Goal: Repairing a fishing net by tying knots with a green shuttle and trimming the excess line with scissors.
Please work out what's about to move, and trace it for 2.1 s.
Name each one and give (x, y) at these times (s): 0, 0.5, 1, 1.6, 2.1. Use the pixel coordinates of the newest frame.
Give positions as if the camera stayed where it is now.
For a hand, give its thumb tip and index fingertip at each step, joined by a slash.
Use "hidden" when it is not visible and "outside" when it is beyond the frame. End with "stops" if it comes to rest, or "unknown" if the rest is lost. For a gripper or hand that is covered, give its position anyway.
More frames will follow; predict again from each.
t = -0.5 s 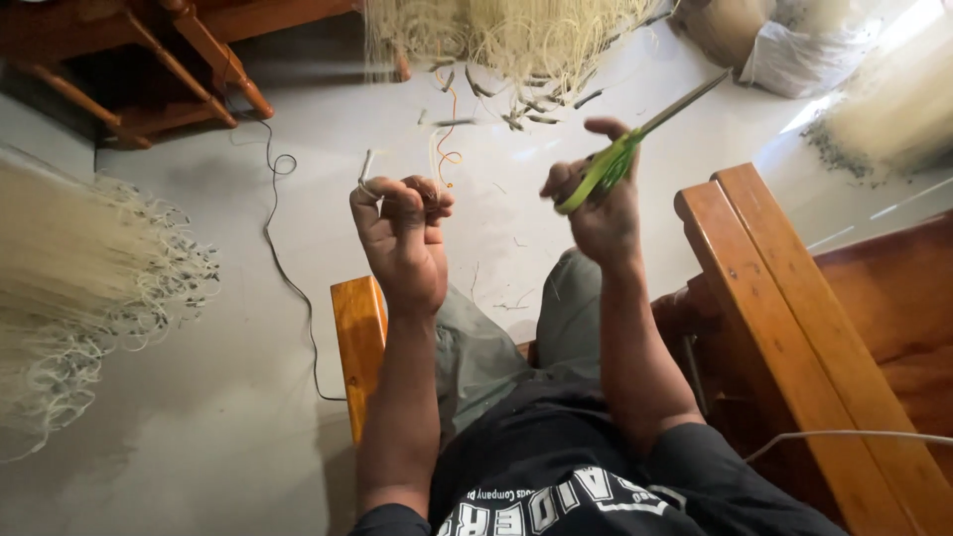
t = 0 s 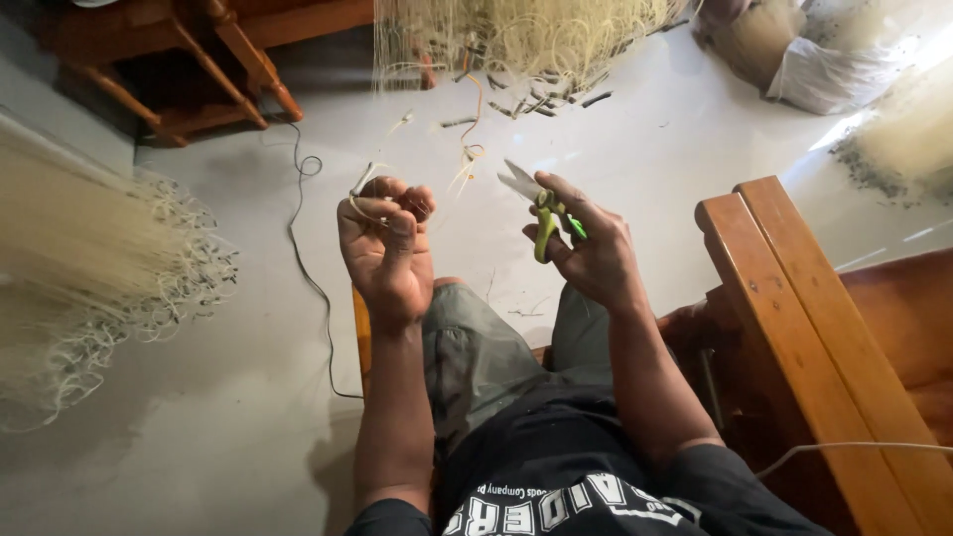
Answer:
pale fishing net strand with weighted cord: (363, 186) (382, 207) (405, 211) (418, 213) (421, 217)
left hand: (409, 213)/(391, 211) (438, 228)/(409, 240) (464, 238)/(434, 252) (474, 240)/(445, 256) (478, 244)/(449, 261)
right hand: (525, 229)/(537, 176) (533, 219)/(543, 180) (544, 222)/(547, 187) (539, 221)/(543, 186) (536, 223)/(540, 192)

